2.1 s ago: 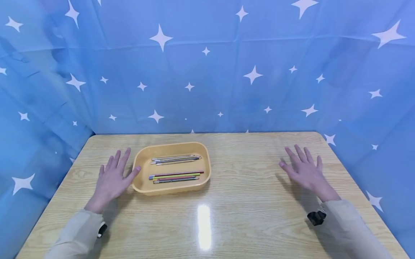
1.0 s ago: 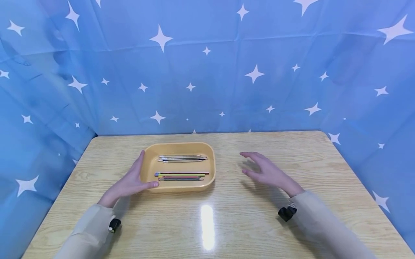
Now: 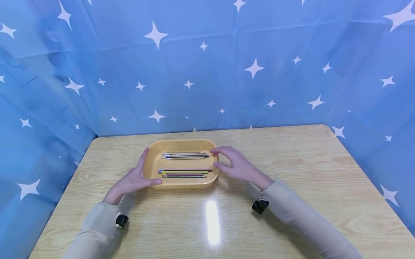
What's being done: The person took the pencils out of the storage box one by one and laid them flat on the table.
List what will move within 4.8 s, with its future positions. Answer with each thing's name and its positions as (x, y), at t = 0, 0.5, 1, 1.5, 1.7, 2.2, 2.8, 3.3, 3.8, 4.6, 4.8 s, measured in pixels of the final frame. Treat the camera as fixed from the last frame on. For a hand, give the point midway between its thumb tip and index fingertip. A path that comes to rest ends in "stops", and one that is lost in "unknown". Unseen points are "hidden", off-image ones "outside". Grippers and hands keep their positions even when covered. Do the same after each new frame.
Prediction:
lime green pencil with blue eraser: (183, 172) (183, 172) (183, 172) (183, 172) (181, 172) (180, 172) (179, 166) (182, 163) (191, 156) (218, 152) (231, 151)
right hand: (217, 159) (205, 165) (193, 168) (189, 171) (189, 172) (189, 173) (186, 167) (186, 163) (196, 156) (224, 151) (236, 150)

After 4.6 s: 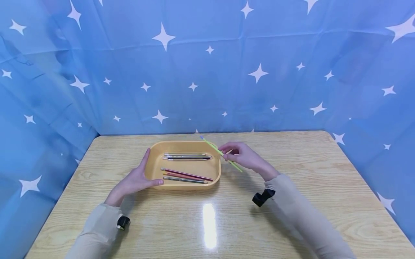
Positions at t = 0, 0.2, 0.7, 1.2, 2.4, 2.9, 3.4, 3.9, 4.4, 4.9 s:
lime green pencil with blue eraser: (222, 155) (234, 154) (256, 160) (269, 164) stops
right hand: (227, 153) (238, 153) (261, 158) (273, 163) (275, 162) (270, 158) (242, 160) (219, 158) (199, 161) (187, 168)

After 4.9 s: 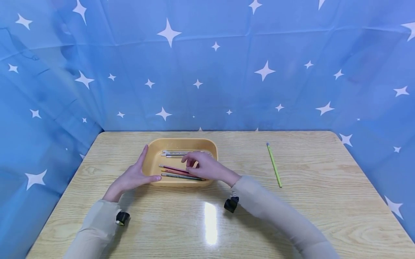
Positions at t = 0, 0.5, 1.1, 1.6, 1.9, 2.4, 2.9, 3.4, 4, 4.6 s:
red and black striped pencil: (185, 171) (185, 171) (184, 171) (184, 171) (185, 170) (186, 167) (187, 166) (186, 162) (193, 155) (220, 153)
right hand: (190, 166) (187, 173) (185, 170) (186, 167) (186, 167) (188, 165) (186, 165) (186, 158) (193, 151) (220, 148)

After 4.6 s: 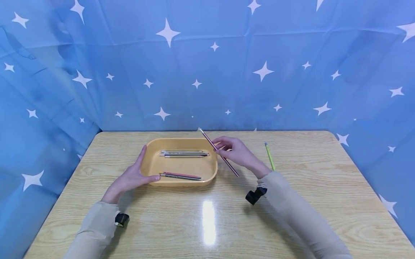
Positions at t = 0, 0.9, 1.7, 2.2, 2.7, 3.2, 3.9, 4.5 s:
red and black striped pencil: (219, 153) (245, 164) (269, 163) (281, 164) stops
right hand: (219, 148) (246, 157) (270, 156) (283, 156) (286, 156) (286, 157) (275, 156) (253, 161)

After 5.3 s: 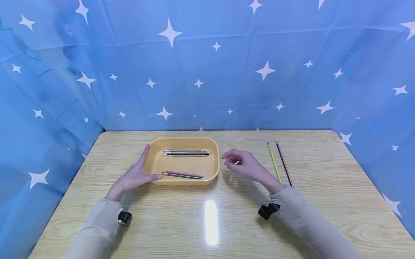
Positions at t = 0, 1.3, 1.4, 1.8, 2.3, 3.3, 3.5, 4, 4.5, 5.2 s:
pink pencil with yellow eraser: (183, 173) (183, 173) (183, 173) (183, 173) (183, 173) (183, 169) (183, 167) (185, 163) (191, 157) (215, 160)
right hand: (229, 162) (190, 171) (190, 172) (186, 172) (187, 174) (185, 170) (184, 168) (186, 163) (194, 159) (218, 159)

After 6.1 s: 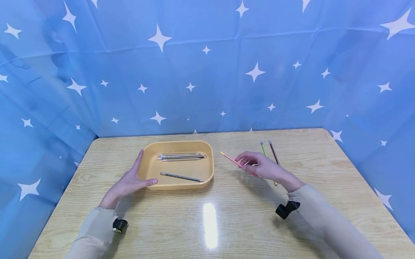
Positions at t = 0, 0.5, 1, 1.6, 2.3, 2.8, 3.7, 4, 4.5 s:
pink pencil with yellow eraser: (239, 165) (260, 163) (278, 162) (284, 162) stops
right hand: (244, 164) (265, 163) (284, 160) (289, 159) (288, 159) (287, 152) (240, 157) (228, 156) (208, 160)

